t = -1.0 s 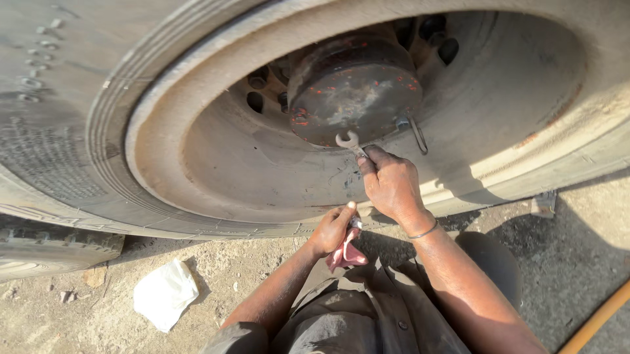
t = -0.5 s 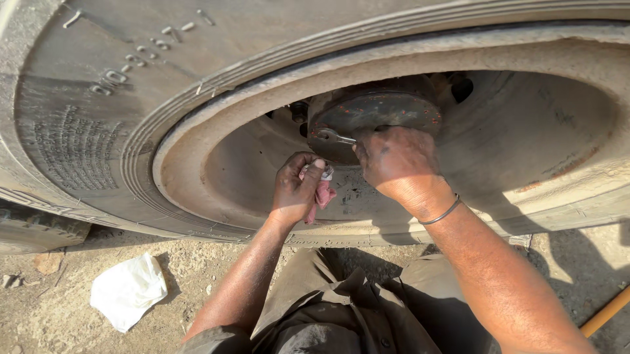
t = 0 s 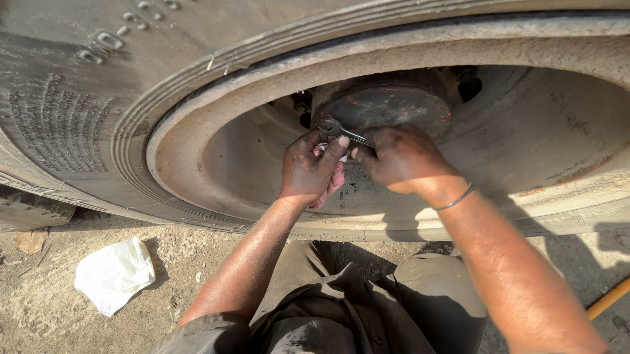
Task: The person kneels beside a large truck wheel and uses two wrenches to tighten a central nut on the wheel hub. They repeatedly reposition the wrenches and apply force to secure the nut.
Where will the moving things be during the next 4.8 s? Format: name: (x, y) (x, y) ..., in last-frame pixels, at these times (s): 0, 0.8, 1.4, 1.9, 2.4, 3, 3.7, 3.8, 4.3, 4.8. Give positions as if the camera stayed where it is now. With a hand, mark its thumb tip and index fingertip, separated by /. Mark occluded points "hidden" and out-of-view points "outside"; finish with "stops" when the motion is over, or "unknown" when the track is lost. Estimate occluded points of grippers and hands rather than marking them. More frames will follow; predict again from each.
short open-ended steel wrench: (360, 140) (385, 154) (404, 154) (409, 168) (403, 157) (402, 154) (400, 161) (396, 162) (398, 171) (392, 166)
long steel combination wrench: hidden hidden (471, 280) (453, 269) (537, 278) (507, 199) (478, 199) (478, 202) (468, 211) (447, 204)
pink and white rag: (334, 177) (392, 199) (411, 189) (419, 194) (414, 190) (409, 188) (430, 205) (438, 210) (438, 213) (431, 208)
left hand: (347, 141)/(339, 152) (394, 143)/(393, 153) (410, 143)/(408, 154) (415, 158)/(412, 169) (411, 147)/(412, 161) (411, 145)/(411, 160) (422, 164)/(423, 165) (428, 168)/(426, 171) (429, 177)/(423, 183) (421, 178)/(415, 184)
right hand: (359, 154)/(371, 153) (400, 166)/(401, 175) (482, 294)/(487, 294) (469, 313)/(470, 311) (556, 300)/(556, 297) (532, 213)/(534, 203) (495, 219)/(514, 221) (494, 221)/(512, 225) (483, 221)/(492, 217) (463, 217)/(470, 224)

